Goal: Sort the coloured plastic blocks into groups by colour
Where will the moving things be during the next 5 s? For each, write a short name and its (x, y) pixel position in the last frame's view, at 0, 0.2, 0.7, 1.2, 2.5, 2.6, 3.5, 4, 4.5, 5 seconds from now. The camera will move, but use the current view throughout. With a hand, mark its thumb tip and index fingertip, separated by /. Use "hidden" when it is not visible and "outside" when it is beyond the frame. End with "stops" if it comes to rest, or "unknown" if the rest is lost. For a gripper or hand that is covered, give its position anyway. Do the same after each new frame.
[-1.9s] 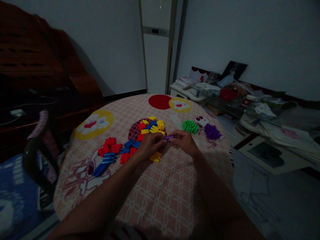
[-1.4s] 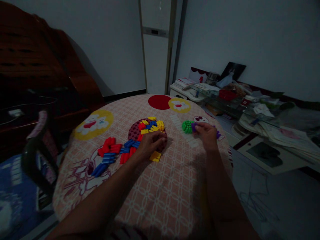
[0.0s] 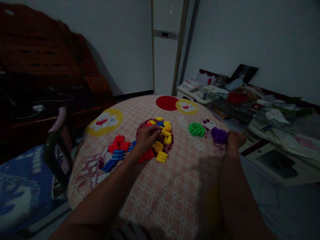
purple plastic block: hidden (157, 138) (157, 136) (169, 136) hidden hidden hidden hidden hidden hidden
yellow plastic block: (162, 157) (162, 157) (162, 157) (162, 157) (162, 157) (162, 157) (162, 157) (162, 157) (173, 148) (174, 148)
left hand: (161, 131)/(162, 131) (149, 126)/(151, 124) (159, 139)/(158, 136) (168, 139)/(169, 133) (164, 134)/(166, 129) (159, 130)/(160, 125) (163, 147)/(165, 144) (130, 125)/(132, 124) (150, 142)/(152, 137) (142, 138)/(146, 135)
right hand: (231, 132)/(228, 132) (229, 128)/(227, 128) (189, 127)/(189, 131) (171, 137)/(168, 136) (235, 136)/(234, 137) (236, 136)/(235, 137) (207, 125)/(205, 128) (180, 137)/(179, 137) (178, 142)/(175, 140) (185, 145)/(181, 142)

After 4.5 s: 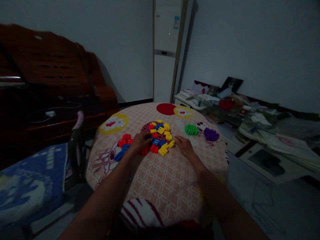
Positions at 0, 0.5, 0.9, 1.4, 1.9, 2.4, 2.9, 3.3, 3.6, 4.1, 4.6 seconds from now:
yellow plastic block: (171, 144) (171, 144) (171, 144) (170, 143) (175, 141) (190, 137) stops
yellow plastic block: hidden hidden hidden hidden hidden hidden (166, 127) (176, 129) (186, 145) (191, 145) (198, 139)
left hand: (151, 140)/(153, 136) (145, 136)/(148, 134) (144, 138)/(147, 134) (148, 140)/(150, 136) (148, 140)/(150, 137) (148, 140)/(150, 136) (164, 130)/(166, 123) (173, 131)/(175, 129) (184, 145)/(186, 144) (189, 143)/(193, 143) (176, 138)/(180, 133)
right hand: (175, 139)/(172, 138) (180, 141)/(178, 140) (180, 141)/(178, 140) (172, 146)/(171, 139) (174, 144)/(177, 139) (189, 139)/(192, 136) (194, 137)/(194, 137) (197, 137)/(196, 137) (199, 137)/(197, 140) (192, 140)/(190, 139) (200, 138)/(202, 138)

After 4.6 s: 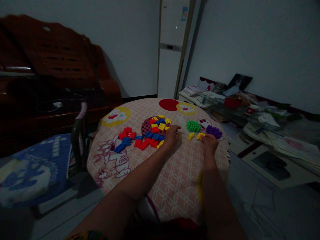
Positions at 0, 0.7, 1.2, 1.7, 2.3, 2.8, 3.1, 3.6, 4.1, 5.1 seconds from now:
yellow plastic block: (170, 132) (170, 131) (174, 131) (187, 136) (206, 138) (198, 137) (198, 137) hidden hidden hidden
yellow plastic block: hidden hidden hidden (168, 128) (168, 128) (168, 128) (168, 128) (168, 128) (170, 132) (198, 135)
left hand: (177, 134)/(181, 129) (168, 133)/(172, 128) (172, 133)/(175, 129) (186, 139)/(188, 134) (180, 135)/(184, 130) (180, 136)/(184, 131) (179, 135)/(184, 131) (162, 125)/(165, 122) (168, 135)/(171, 132) (178, 133)/(181, 131)
right hand: (202, 135)/(204, 135) (197, 136)/(199, 135) (204, 134)/(206, 131) (191, 134)/(191, 133) (209, 138)/(208, 137) (200, 139)/(199, 138) (199, 139)/(198, 138) (199, 135)/(197, 139) (184, 137)/(183, 141) (200, 135)/(200, 136)

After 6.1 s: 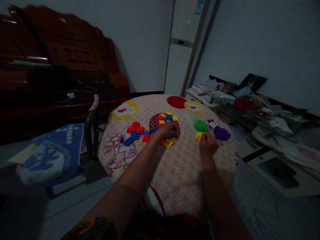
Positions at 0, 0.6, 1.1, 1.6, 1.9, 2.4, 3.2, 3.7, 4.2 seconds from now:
yellow plastic block: hidden (183, 133) (193, 133) (213, 136) (210, 136) (206, 138) hidden hidden hidden
yellow plastic block: (170, 143) (170, 143) (170, 143) (170, 143) (170, 143) (170, 143) (173, 141) (195, 137) (199, 137)
left hand: (176, 135)/(177, 135) (182, 135)/(184, 133) (191, 134)/(188, 132) (184, 131)/(185, 131) (183, 131)/(184, 132) (182, 130)/(183, 130) (173, 139)/(174, 138) (191, 138)/(193, 136) (195, 139)/(197, 137)
right hand: (204, 134)/(202, 136) (183, 137)/(183, 135) (193, 134)/(193, 134) (215, 136)/(215, 137) (211, 138)/(211, 138) (207, 140)/(206, 140) (218, 137)/(215, 139) (217, 137)/(211, 139) (194, 141)/(196, 134)

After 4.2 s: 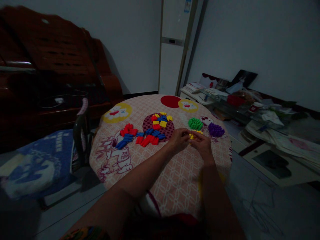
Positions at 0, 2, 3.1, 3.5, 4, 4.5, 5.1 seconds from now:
yellow plastic block: (191, 136) (200, 141) hidden hidden hidden hidden hidden
yellow plastic block: (163, 124) hidden (192, 139) (191, 138) (192, 140) stops
left hand: (189, 138)/(192, 136) (167, 125)/(171, 120) (195, 148)/(193, 139) (188, 143)/(191, 138) (189, 144)/(192, 140) (189, 142)/(195, 137) (190, 141)/(194, 137)
right hand: (188, 140)/(190, 132) (207, 136)/(208, 136) (208, 138)/(207, 136) (208, 138)/(206, 136) (210, 138)/(205, 139) stops

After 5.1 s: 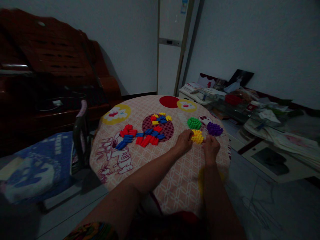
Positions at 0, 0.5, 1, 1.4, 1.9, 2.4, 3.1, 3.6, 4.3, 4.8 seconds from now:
yellow plastic block: (155, 123) (155, 123) (171, 127) (184, 131) (190, 133) (191, 135) hidden hidden hidden hidden
yellow plastic block: (155, 116) (155, 116) (155, 116) (155, 116) (155, 116) (155, 116) (155, 116) (159, 116) (192, 147) (191, 144)
left hand: (190, 140)/(193, 136) (177, 129)/(179, 124) unknown

